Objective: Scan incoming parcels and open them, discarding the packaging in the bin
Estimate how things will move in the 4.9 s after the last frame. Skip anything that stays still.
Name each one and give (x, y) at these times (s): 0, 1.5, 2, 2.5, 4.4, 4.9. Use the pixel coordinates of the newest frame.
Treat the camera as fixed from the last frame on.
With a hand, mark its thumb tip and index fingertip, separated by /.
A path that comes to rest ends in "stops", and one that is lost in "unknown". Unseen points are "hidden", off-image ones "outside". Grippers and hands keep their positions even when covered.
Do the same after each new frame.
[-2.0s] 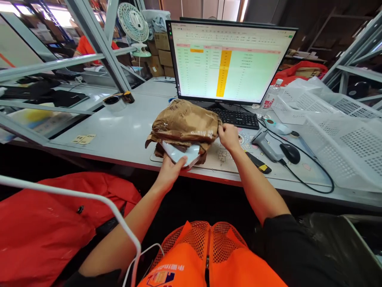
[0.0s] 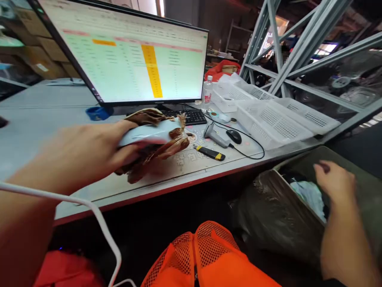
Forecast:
brown paper mailer: (156, 147) (147, 147) (154, 158) (150, 151) (326, 238) hidden
flat white plastic-wrapped pack: (149, 134) (138, 125) (160, 146) (146, 136) hidden hidden
yellow and black utility knife: (210, 153) (208, 160) (187, 144) (197, 145) (208, 145) (208, 145)
left hand: (136, 147)/(125, 128) (134, 141)/(129, 137) (142, 148)/(139, 146) (129, 147)/(125, 145) unknown
right hand: (302, 151)/(302, 152) (209, 160)/(201, 151) (194, 147)/(179, 136) (193, 148)/(193, 143) outside unknown

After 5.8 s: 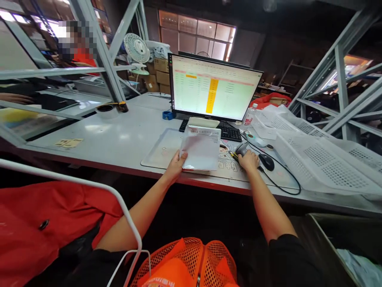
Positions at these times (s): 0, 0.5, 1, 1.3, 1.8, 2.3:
flat white plastic-wrapped pack: (201, 147) (209, 147) (196, 144) (201, 144) (195, 144) (185, 144)
grey barcode scanner: (244, 151) (244, 140) (243, 141) (243, 145) (241, 143) (244, 154)
left hand: (187, 151)/(188, 150) (197, 149)/(196, 150) (184, 145)/(183, 149) (189, 145)/(187, 146) (182, 145)/(181, 148) (171, 145)/(172, 149)
right hand: (240, 155)/(247, 152) (245, 152)/(247, 155) (244, 149)/(246, 153) (244, 154)/(247, 158) (241, 152)/(242, 150) (241, 145)/(245, 144)

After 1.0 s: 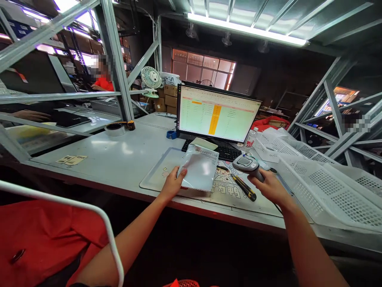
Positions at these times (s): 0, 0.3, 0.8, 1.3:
flat white plastic-wrapped pack: (199, 167) (204, 167) (199, 167) (188, 165)
grey barcode scanner: (248, 166) (247, 170) (245, 166) (248, 176)
left hand: (187, 168)/(186, 171) (192, 168)/(190, 168) (185, 167)/(184, 170) (174, 166)/(175, 169)
right hand: (249, 176)/(251, 180) (250, 183)/(253, 187) (245, 177)/(246, 175) (245, 168)/(248, 166)

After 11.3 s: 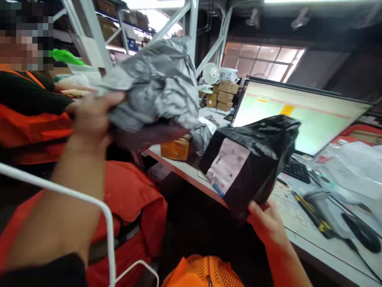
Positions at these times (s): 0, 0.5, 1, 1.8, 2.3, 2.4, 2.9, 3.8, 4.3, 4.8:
yellow and black utility knife: (312, 214) (312, 214) (312, 214) (312, 214) (312, 214) (312, 214) (312, 214) (312, 214) (307, 198) (276, 170)
grey barcode scanner: (322, 209) (322, 209) (322, 209) (325, 204) (329, 198) (330, 196) (327, 201) (336, 201) (343, 201) (343, 201)
small black plastic mailer: (251, 163) (209, 140) (242, 160) (254, 186) (255, 184) (254, 182) (245, 180) (243, 179) (252, 178) (251, 186)
right hand: (246, 202)/(239, 192) (207, 159)/(212, 145) (260, 169)/(252, 166) (318, 209)/(327, 207) unknown

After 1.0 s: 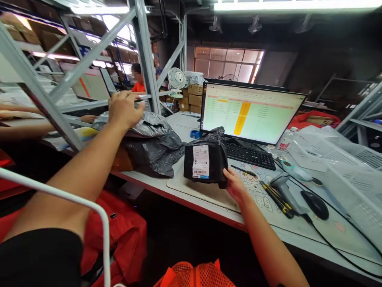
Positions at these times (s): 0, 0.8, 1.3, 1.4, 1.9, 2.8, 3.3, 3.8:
yellow and black utility knife: (278, 200) (278, 200) (278, 200) (278, 200) (278, 200) (278, 200) (267, 186) (236, 166)
grey barcode scanner: (286, 192) (284, 187) (273, 185) (268, 185) (284, 185) stops
small black plastic mailer: (206, 162) (224, 184) (224, 182) (223, 181) (214, 180) (213, 180) (217, 178) (220, 185)
light grey plastic mailer: (140, 125) (132, 121) stops
left hand: (149, 108)/(143, 104) (207, 173)/(203, 169) (207, 174)/(204, 170) (207, 174)/(204, 171) (198, 170)/(196, 170) (197, 170)/(195, 170) (218, 203)/(228, 190) (206, 197)/(200, 180)
right hand: (222, 168)/(217, 166) (281, 193)/(288, 189) unknown

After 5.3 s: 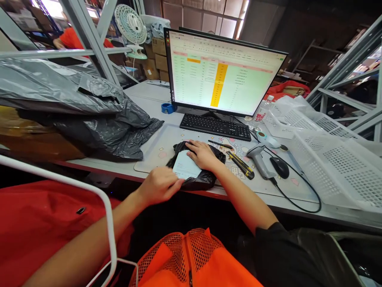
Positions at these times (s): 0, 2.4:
grey barcode scanner: (261, 160) (247, 161)
small white box: (186, 165) (204, 143)
left hand: (185, 183)/(174, 191) (200, 158)/(189, 143)
right hand: (187, 153)/(184, 144) (247, 172)/(249, 173)

